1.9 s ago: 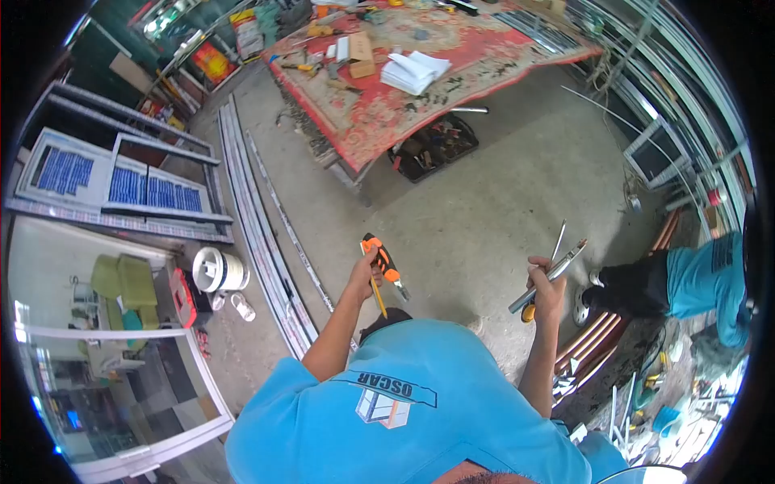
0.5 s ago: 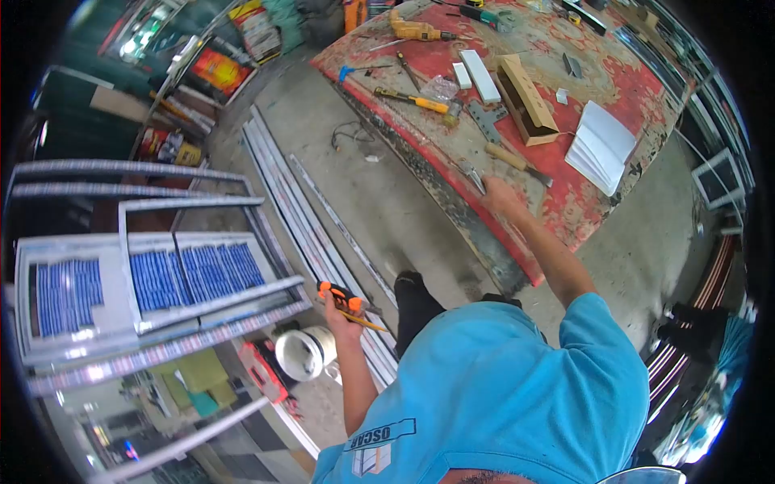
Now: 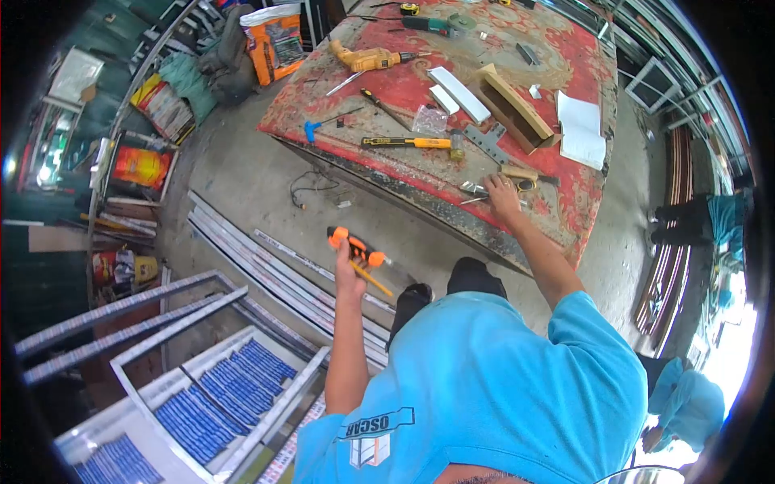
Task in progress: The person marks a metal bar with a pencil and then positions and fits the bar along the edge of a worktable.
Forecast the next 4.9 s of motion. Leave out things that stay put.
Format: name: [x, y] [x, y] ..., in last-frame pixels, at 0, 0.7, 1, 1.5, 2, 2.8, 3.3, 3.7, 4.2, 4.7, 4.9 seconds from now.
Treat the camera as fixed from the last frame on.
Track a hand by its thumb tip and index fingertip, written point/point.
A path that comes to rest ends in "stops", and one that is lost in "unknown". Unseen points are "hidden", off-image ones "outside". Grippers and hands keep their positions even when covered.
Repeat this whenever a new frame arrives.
orange and black utility knife: [360, 250] [354, 146] [375, 130] [397, 116] [414, 106] stops
yellow pencil: [371, 280] [357, 178] [375, 161] [380, 156] [374, 129] [380, 126] [369, 124] stops
flat slotted metal bar: hidden hidden hidden [371, 136] [374, 117] [383, 111] [375, 113] [315, 123] [326, 121] [327, 115] [333, 126]
silver metal bolt with thin rod: [481, 192] [481, 181] stops
left hand: [341, 239]/[354, 245] [340, 127]/[344, 143] [360, 111]/[365, 124] [363, 108]/[377, 115] [362, 100]/[375, 107] [357, 96]/[369, 103] [354, 95]/[359, 100] [295, 120]/[297, 115] [291, 118]/[295, 111] [296, 112]/[305, 105] [300, 113]/[321, 118]
right hand: [491, 197]/[486, 179] [487, 184]/[481, 168] [448, 148]/[453, 134] [401, 119]/[402, 115] [377, 127]/[385, 120] [387, 122]/[389, 131] [376, 122]/[378, 126] [333, 135]/[335, 129] [343, 131]/[343, 125] [357, 128]/[353, 119] [366, 124]/[361, 116]

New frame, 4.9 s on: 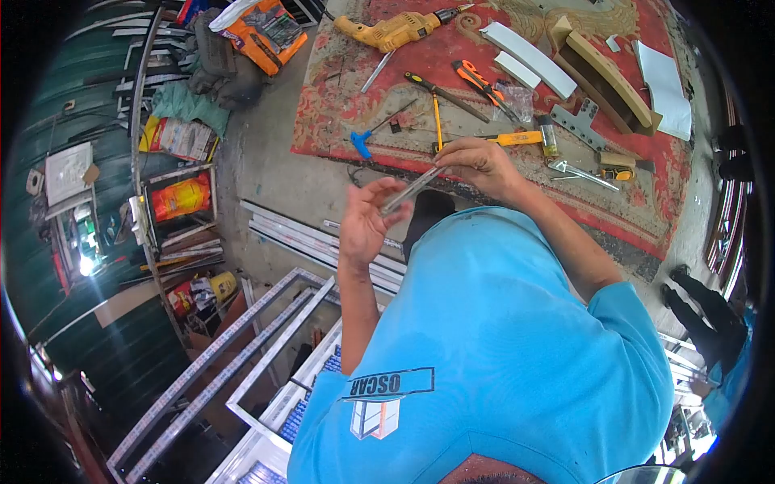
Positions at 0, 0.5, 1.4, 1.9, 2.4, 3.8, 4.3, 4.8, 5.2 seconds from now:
yellow pencil: [437, 123] [437, 123] [437, 123] [437, 123] [437, 123] [456, 156] stops
flat slotted metal bar: [412, 190] [415, 181] [396, 169] [429, 195] [381, 176] [386, 180] [385, 174] [381, 171] [379, 170]
left hand: [359, 186]/[388, 178] [398, 196]/[419, 192] [384, 195]/[405, 183] [408, 191]/[429, 191] [357, 163]/[375, 152] [359, 161]/[375, 164] [357, 156]/[375, 157] [352, 154]/[369, 157] [351, 153]/[366, 155]
right hand: [454, 173]/[443, 162] [453, 151]/[445, 118] [468, 156]/[461, 137] [454, 184]/[444, 169] [418, 161]/[429, 168] [426, 195]/[425, 190] stops

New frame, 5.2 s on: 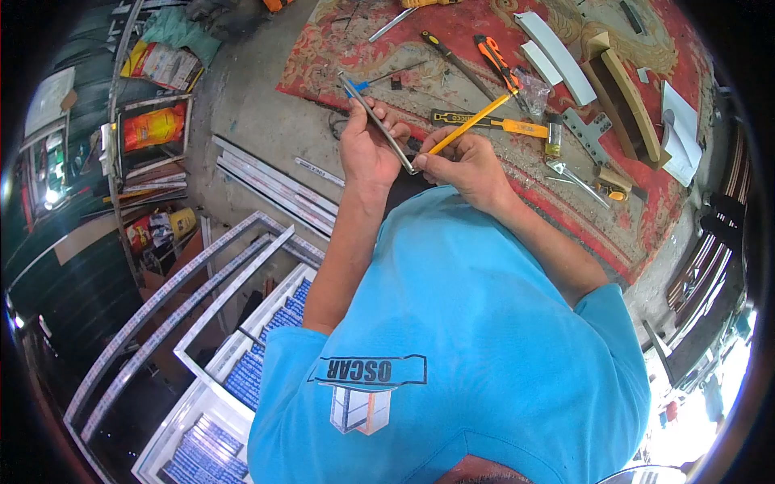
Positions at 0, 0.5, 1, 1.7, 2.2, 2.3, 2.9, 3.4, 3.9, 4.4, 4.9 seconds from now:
yellow pencil: [466, 127] [470, 130] [470, 128] [475, 122] [476, 120] [476, 120] [475, 117] [475, 111] [470, 119] [469, 107] [459, 102]
flat slotted metal bar: [378, 123] [379, 126] [380, 127] [389, 123] [383, 118] [383, 118] [383, 117] [390, 124] [386, 128] [393, 134] [390, 133]
left hand: [351, 99]/[368, 104] [352, 102]/[369, 107] [356, 104]/[373, 109] [363, 100]/[378, 93] [357, 96]/[373, 88] [357, 95]/[373, 88] [359, 96]/[376, 86] [368, 101]/[381, 89] [360, 104]/[374, 93] [372, 110]/[385, 99] [367, 109]/[381, 100]
right hand: [423, 161]/[424, 157] [427, 163]/[428, 160] [426, 162]/[428, 157] [437, 151]/[434, 149] [435, 152]/[433, 149] [432, 153]/[432, 148] [430, 149]/[431, 146] [425, 145]/[426, 140] [423, 151]/[425, 145] [420, 142]/[419, 138] [412, 138]/[413, 131]

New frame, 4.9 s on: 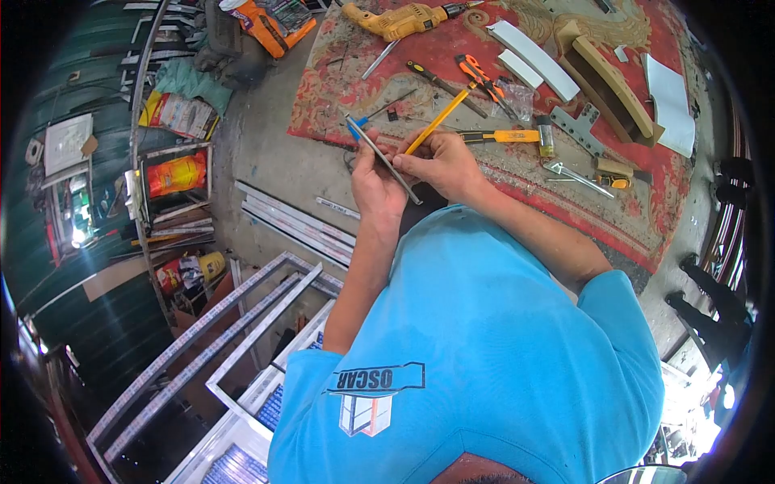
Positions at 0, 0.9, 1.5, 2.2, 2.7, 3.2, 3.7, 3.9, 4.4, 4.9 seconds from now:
yellow pencil: [437, 121] [426, 80] [428, 93] [429, 136] [442, 133] [465, 142] [458, 131] [450, 130] [349, 149] [346, 165]
flat slotted metal bar: [383, 160] [402, 167] [400, 168] [359, 155] [352, 167] [344, 192] [324, 213] [313, 221] [260, 232] [265, 243]
left hand: [359, 141]/[371, 132] [385, 147]/[398, 146] [379, 145]/[394, 137] [336, 139]/[347, 131] [337, 155]/[342, 151] [327, 186]/[332, 181] [310, 221]/[311, 213] [298, 230]/[299, 222] [249, 239]/[252, 232] [253, 242]/[258, 235]
right hand: [398, 160]/[400, 154] [385, 118]/[388, 114] [388, 125]/[391, 121] [394, 179]/[397, 174] [404, 170]/[407, 168] [427, 180]/[429, 178] [421, 169]/[425, 166] [412, 164]/[417, 164] [318, 189]/[324, 188] [324, 207]/[336, 205]

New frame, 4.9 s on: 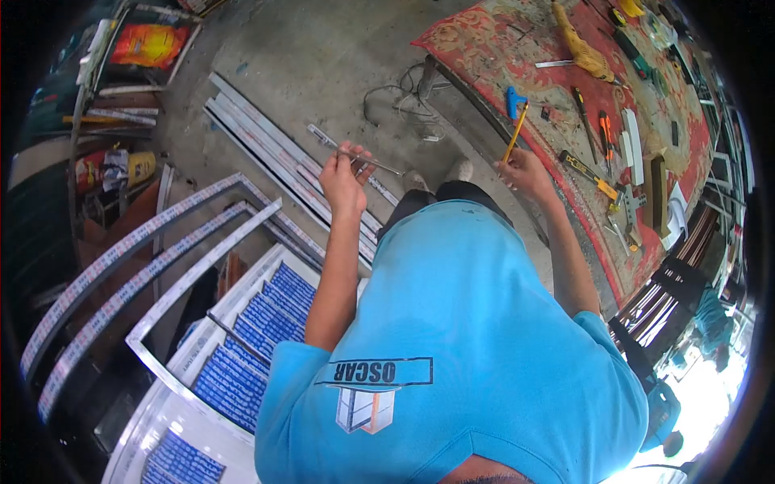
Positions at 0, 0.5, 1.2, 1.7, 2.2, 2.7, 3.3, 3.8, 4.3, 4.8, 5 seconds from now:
yellow pencil: [516, 133] [516, 80] [547, 61] [548, 71] stops
flat slotted metal bar: [362, 160] [370, 126] [370, 43] [270, 17] [299, 33] [297, 18] [307, 27] [322, 16] [417, 19] [489, 63] [481, 58]
left hand: [342, 150]/[350, 143] [357, 108]/[366, 106] [362, 25]/[372, 28] [266, 2]/[277, 7] [301, 31]/[295, 36] [298, 19]/[291, 22] [305, 29]/[302, 31] [318, 19]/[317, 23] [403, 23]/[415, 18] [468, 58]/[493, 52] [462, 55]/[487, 46]
right hand: [497, 164]/[503, 168] [511, 99]/[518, 113] [534, 70]/[544, 72] [426, 41]/[475, 39] [440, 33]/[477, 39] [440, 40]/[477, 43] [440, 43]/[477, 43] [436, 42]/[476, 43] [446, 59]/[466, 62] [301, 193]/[301, 194] [292, 179]/[291, 178]

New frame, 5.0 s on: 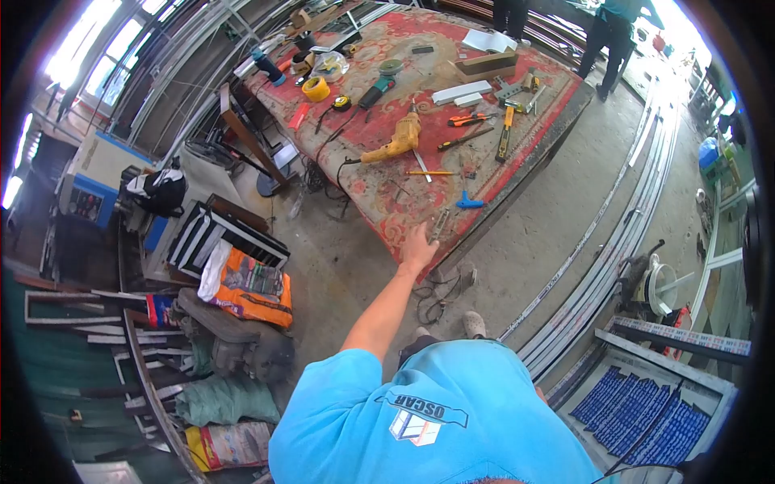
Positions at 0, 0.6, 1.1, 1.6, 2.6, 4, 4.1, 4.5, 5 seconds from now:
left hand: [437, 244]/[425, 224] [389, 355]/[394, 364] [369, 373]/[397, 384] [391, 380]/[388, 379] outside unknown
right hand: [525, 386]/[523, 388] [521, 352]/[519, 359] [489, 343]/[482, 357] [532, 380]/[529, 384] [524, 360]/[523, 352] [515, 378]/[516, 368] [516, 380]/[518, 371] [518, 385]/[519, 377] [531, 374]/[525, 376]

